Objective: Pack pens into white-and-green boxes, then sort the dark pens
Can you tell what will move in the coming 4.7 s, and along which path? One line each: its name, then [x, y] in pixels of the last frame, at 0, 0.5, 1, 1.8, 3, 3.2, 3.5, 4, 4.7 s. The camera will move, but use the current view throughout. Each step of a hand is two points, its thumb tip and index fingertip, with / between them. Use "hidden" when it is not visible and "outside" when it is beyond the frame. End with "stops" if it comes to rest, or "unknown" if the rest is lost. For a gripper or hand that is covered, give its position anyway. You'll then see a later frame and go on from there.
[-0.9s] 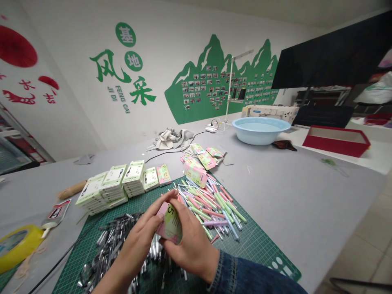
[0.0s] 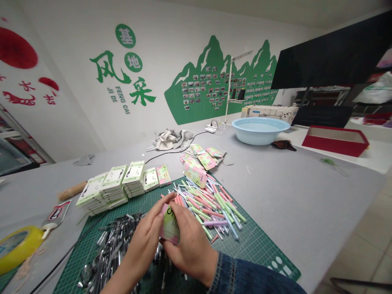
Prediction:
pink-and-green pen box: [170, 224] [170, 226] [171, 221] [157, 172] [156, 176] stops
pink-and-green pen box: [195, 176] [195, 176] [195, 176] [195, 176] [196, 172] [186, 175] [184, 200] [183, 220] [190, 217]
left hand: [165, 208]/[174, 195] [175, 225]/[173, 194] [160, 234]/[167, 201] [153, 179]/[152, 172] [193, 174]/[200, 175] [180, 176]/[187, 174] [166, 214]/[174, 207] [153, 223]/[168, 207] [165, 241]/[176, 212]
right hand: [170, 239]/[168, 205] [171, 242]/[168, 205] [170, 237]/[172, 201] [187, 211]/[186, 191] [192, 206]/[188, 200] [193, 200]/[192, 199] [205, 183]/[187, 186] [201, 188]/[185, 201] [194, 188]/[181, 201]

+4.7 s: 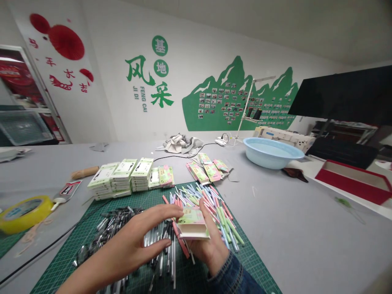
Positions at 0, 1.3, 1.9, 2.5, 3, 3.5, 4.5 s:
pink-and-green pen box: [192, 223] [167, 229] [168, 228] [169, 226] [168, 229] [165, 236] [167, 203]
right hand: [200, 195]/[186, 205] [153, 256]/[171, 211] unknown

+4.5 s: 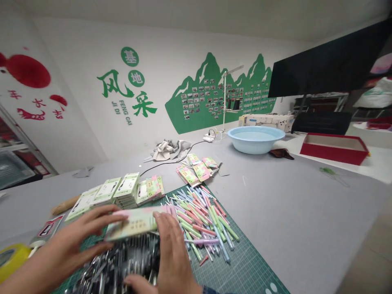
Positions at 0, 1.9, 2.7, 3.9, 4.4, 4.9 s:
pink-and-green pen box: [140, 222] [157, 181] [158, 234] [157, 228] [146, 183] hidden
right hand: [130, 284]/[157, 219] [176, 222]/[182, 202] [168, 218]/[167, 214] [160, 228]/[157, 225] [172, 226]/[172, 218] [181, 220]/[180, 212]

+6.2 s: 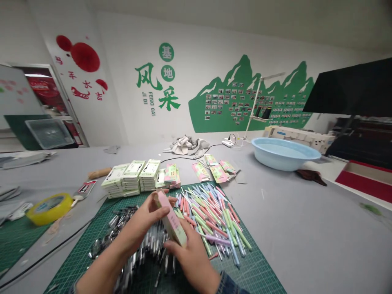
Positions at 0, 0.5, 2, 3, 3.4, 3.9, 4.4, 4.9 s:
pink-and-green pen box: [171, 218] [169, 235] [175, 252] [173, 262] [172, 266] [174, 264] [175, 260] [174, 257]
left hand: [171, 204]/[169, 192] [170, 210]/[171, 207] [169, 214]/[167, 211] [165, 211]/[171, 207] [168, 218]/[175, 211] [166, 221]/[172, 219] [163, 234]/[176, 219] [149, 237]/[170, 218]
right hand: [167, 244]/[169, 221] [175, 228]/[163, 230] [181, 227]/[188, 205] [168, 245]/[162, 240] [158, 267]/[160, 245] [154, 272]/[160, 245] [157, 268]/[162, 252] [185, 222]/[159, 250]

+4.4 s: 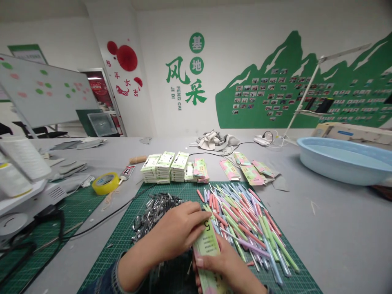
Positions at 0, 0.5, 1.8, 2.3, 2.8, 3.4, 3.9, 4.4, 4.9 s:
pink-and-green pen box: [208, 255] [206, 251] [199, 164] stops
pink-and-green pen box: [230, 169] [230, 169] [236, 166] [239, 165] [229, 218] [222, 218] [222, 222] [228, 232] [221, 237]
left hand: [203, 228]/[216, 216] [189, 228]/[210, 214] [247, 179]/[244, 173] [234, 175]/[237, 165] [217, 242]/[221, 212] [212, 245]/[214, 219] [218, 246]/[217, 220] [219, 237]/[223, 222] [213, 212]/[212, 203]
right hand: [198, 261]/[199, 245] [227, 222]/[198, 243] unknown

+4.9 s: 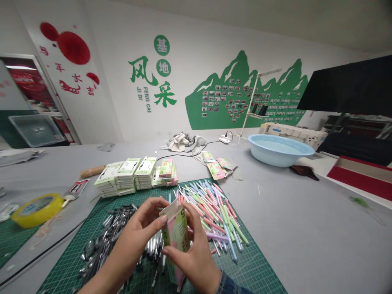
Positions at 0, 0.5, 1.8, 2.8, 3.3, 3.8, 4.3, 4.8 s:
pink-and-green pen box: [177, 237] [174, 242] [170, 244] [148, 213] [162, 158] [170, 163] [165, 165] [165, 165]
left hand: [168, 215]/[168, 206] [168, 223]/[170, 209] [169, 223]/[179, 212] [132, 205]/[143, 195] [167, 163]/[160, 160] [180, 166]/[170, 160] [203, 190]/[206, 183] [206, 171]/[209, 162]
right hand: [167, 252]/[184, 205] [167, 258]/[175, 215] [169, 263]/[172, 218] [177, 238]/[187, 207] [183, 230]/[190, 207] [182, 232]/[190, 207] [204, 215]/[201, 205] [221, 174]/[221, 164]

